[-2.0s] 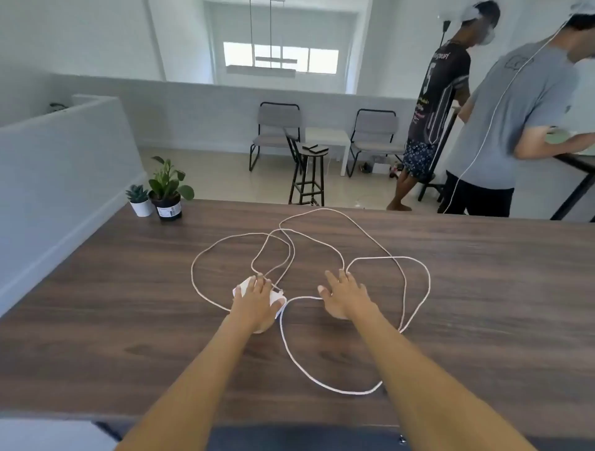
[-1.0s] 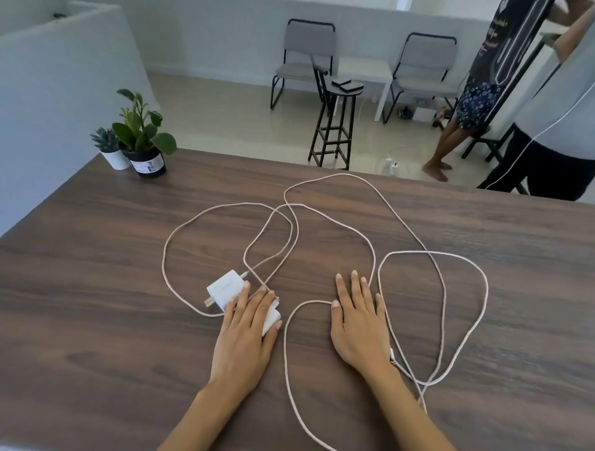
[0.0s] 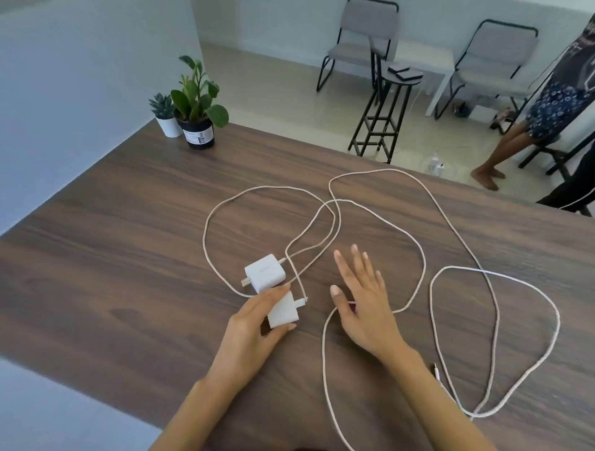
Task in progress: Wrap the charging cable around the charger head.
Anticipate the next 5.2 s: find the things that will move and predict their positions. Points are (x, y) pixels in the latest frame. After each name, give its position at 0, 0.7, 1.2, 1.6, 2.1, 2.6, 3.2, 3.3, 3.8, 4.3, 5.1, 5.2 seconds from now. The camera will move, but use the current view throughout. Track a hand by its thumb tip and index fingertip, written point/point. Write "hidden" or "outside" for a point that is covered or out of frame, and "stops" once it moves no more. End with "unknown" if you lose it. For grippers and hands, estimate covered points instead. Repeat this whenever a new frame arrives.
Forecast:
white charger with cable: (283, 310) (274, 278) (338, 272) (342, 274) (338, 254) (323, 228) (322, 214) (328, 222) (353, 272) (363, 276) (337, 230) (337, 236)
left hand: (293, 326)/(290, 286) (292, 298)/(282, 257) (339, 303)/(341, 251) (344, 310)/(341, 254) (338, 285)/(329, 231) (328, 258)/(307, 213) (319, 239)/(305, 196) (324, 246)/(313, 201) (340, 295)/(347, 248) (352, 303)/(361, 251) (328, 254)/(324, 209) (326, 257)/(325, 215)
right hand: (337, 286)/(337, 252) (330, 254)/(320, 249) (405, 267)/(404, 259) (409, 261)/(414, 254) (410, 230)/(402, 221) (347, 272)/(346, 256) (347, 293)/(334, 273) (354, 286)/(338, 269) (382, 240)/(372, 243) (381, 236)/(373, 233) (353, 286)/(345, 279) (357, 285)/(349, 285)

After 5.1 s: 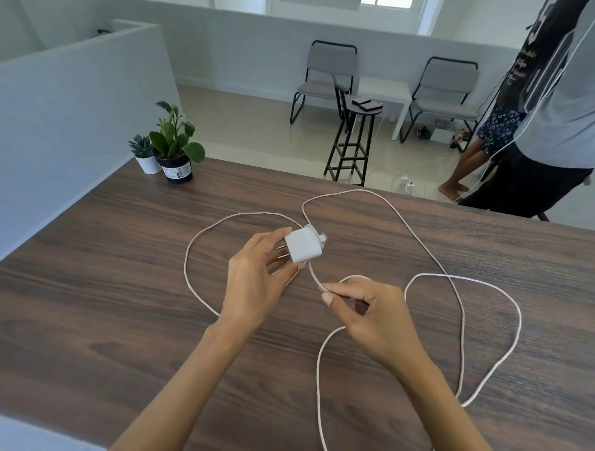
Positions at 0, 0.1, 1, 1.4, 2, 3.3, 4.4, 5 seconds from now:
white charger with cable: (304, 245) (305, 250) (329, 293) (326, 291) (311, 242) (353, 296) (311, 191) (340, 264)
left hand: (300, 268)/(292, 228) (299, 271)/(295, 233) (320, 318)/(324, 272) (319, 315)/(322, 270) (312, 265)/(300, 228) (337, 314)/(351, 274) (313, 214)/(298, 175) (325, 285)/(333, 244)
right hand: (323, 295)/(316, 289) (327, 293)/(319, 293) (346, 262)/(343, 262) (337, 264)/(335, 267) (329, 289)/(325, 282) (362, 243)/(360, 240) (344, 279)/(335, 268) (371, 243)/(363, 243)

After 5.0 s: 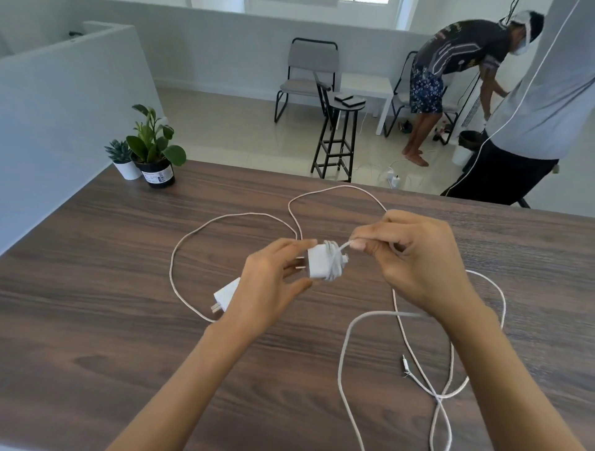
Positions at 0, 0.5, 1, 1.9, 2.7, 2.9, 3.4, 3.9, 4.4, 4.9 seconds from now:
white charger with cable: (325, 261) (334, 284) (319, 258) (289, 209) (316, 280) (333, 300) (355, 306) (301, 234) (307, 253) (343, 293)
left hand: (312, 283)/(318, 242) (321, 308)/(324, 259) (316, 288)/(307, 235) (294, 228)/(274, 196) (307, 295)/(309, 265) (322, 315)/(328, 281) (340, 329)/(345, 278) (305, 261)/(290, 222) (307, 276)/(294, 236) (335, 317)/(335, 272)
right hand: (354, 238)/(346, 239) (341, 243)/(334, 237) (328, 265)/(326, 273) (320, 287)/(311, 279) (362, 235)/(357, 234) (352, 223)/(349, 220) (351, 239)/(349, 233) (342, 282)/(341, 272) (332, 309)/(325, 300) (344, 261)/(339, 260)

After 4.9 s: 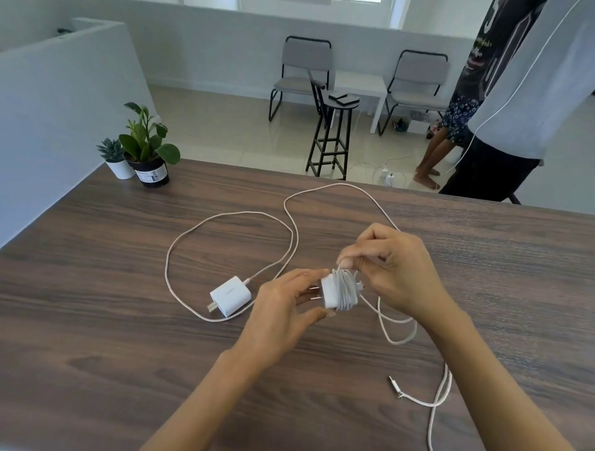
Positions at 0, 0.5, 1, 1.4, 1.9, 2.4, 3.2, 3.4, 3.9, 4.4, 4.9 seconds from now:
white charger with cable: (339, 290) (357, 309) (327, 259) (306, 224) (305, 238) (315, 258) (362, 301) (360, 294) (307, 223) (305, 234) (308, 244)
left hand: (332, 314)/(331, 269) (343, 329)/(346, 283) (322, 286)/(312, 239) (310, 245)/(293, 211) (303, 262)/(291, 223) (309, 279)/(301, 240) (345, 319)/(346, 274) (348, 308)/(339, 264) (311, 252)/(291, 210) (304, 256)/(289, 216) (306, 267)/(291, 229)
right hand: (341, 258)/(336, 257) (345, 242)/(344, 243) (351, 262)/(349, 257) (328, 289)/(321, 279) (339, 284)/(331, 289) (336, 274)/(328, 277) (348, 235)/(349, 234) (352, 238)/(351, 234) (339, 273)/(336, 259) (332, 286)/(327, 283) (343, 272)/(332, 272)

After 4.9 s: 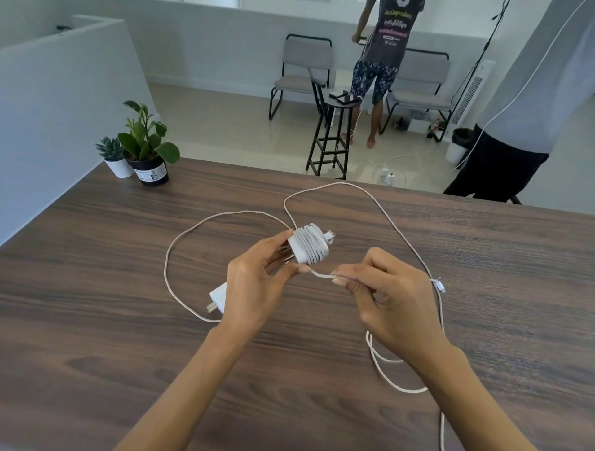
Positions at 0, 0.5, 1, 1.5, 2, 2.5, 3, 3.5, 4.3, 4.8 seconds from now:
white charger with cable: (309, 245) (346, 281) (320, 242) (295, 235) (326, 272) (358, 303) (312, 238) (283, 217) (342, 286) (336, 267)
left hand: (306, 267)/(291, 229) (328, 297)/(334, 257) (312, 265)/(304, 219) (285, 255)/(278, 223) (300, 296)/(309, 255) (331, 318)/(341, 272) (312, 261)/(297, 221) (278, 241)/(266, 204) (316, 305)/(328, 263) (320, 292)/(321, 244)
right hand: (344, 273)/(333, 273) (342, 239)/(344, 242) (336, 248)/(335, 262) (332, 275)/(329, 280) (344, 254)/(343, 256) (353, 249)/(347, 240) (325, 266)/(320, 257) (331, 272)/(326, 267) (349, 241)/(346, 238) (349, 248)/(346, 243)

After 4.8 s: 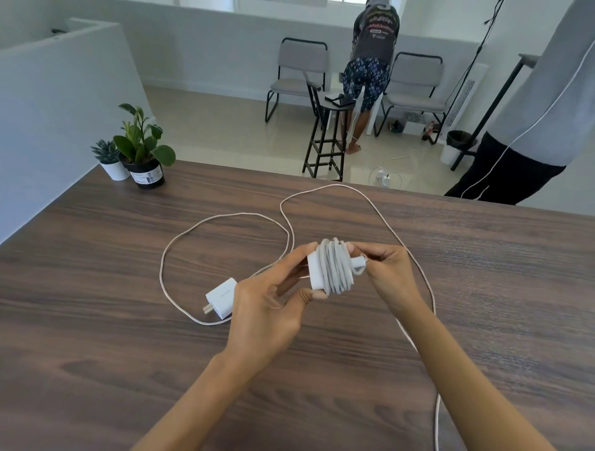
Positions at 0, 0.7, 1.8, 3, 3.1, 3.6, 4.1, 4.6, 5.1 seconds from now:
white charger with cable: (331, 267) (291, 225) (357, 303) (310, 246) (312, 252) (334, 281) (337, 280) (318, 258) (293, 250)
left hand: (316, 292)/(315, 244) (291, 244)/(278, 210) (331, 322)/(336, 274) (298, 267)/(292, 229) (298, 271)/(296, 234) (311, 300)/(318, 258) (320, 300)/(322, 253) (307, 282)/(304, 238) (292, 271)/(280, 235)
right hand: (344, 248)/(341, 244) (305, 303)/(302, 295) (356, 231)/(357, 227) (327, 286)/(324, 286) (329, 276)/(328, 279) (336, 251)/(334, 254) (343, 246)/(341, 247) (333, 261)/(328, 257) (316, 296)/(316, 296)

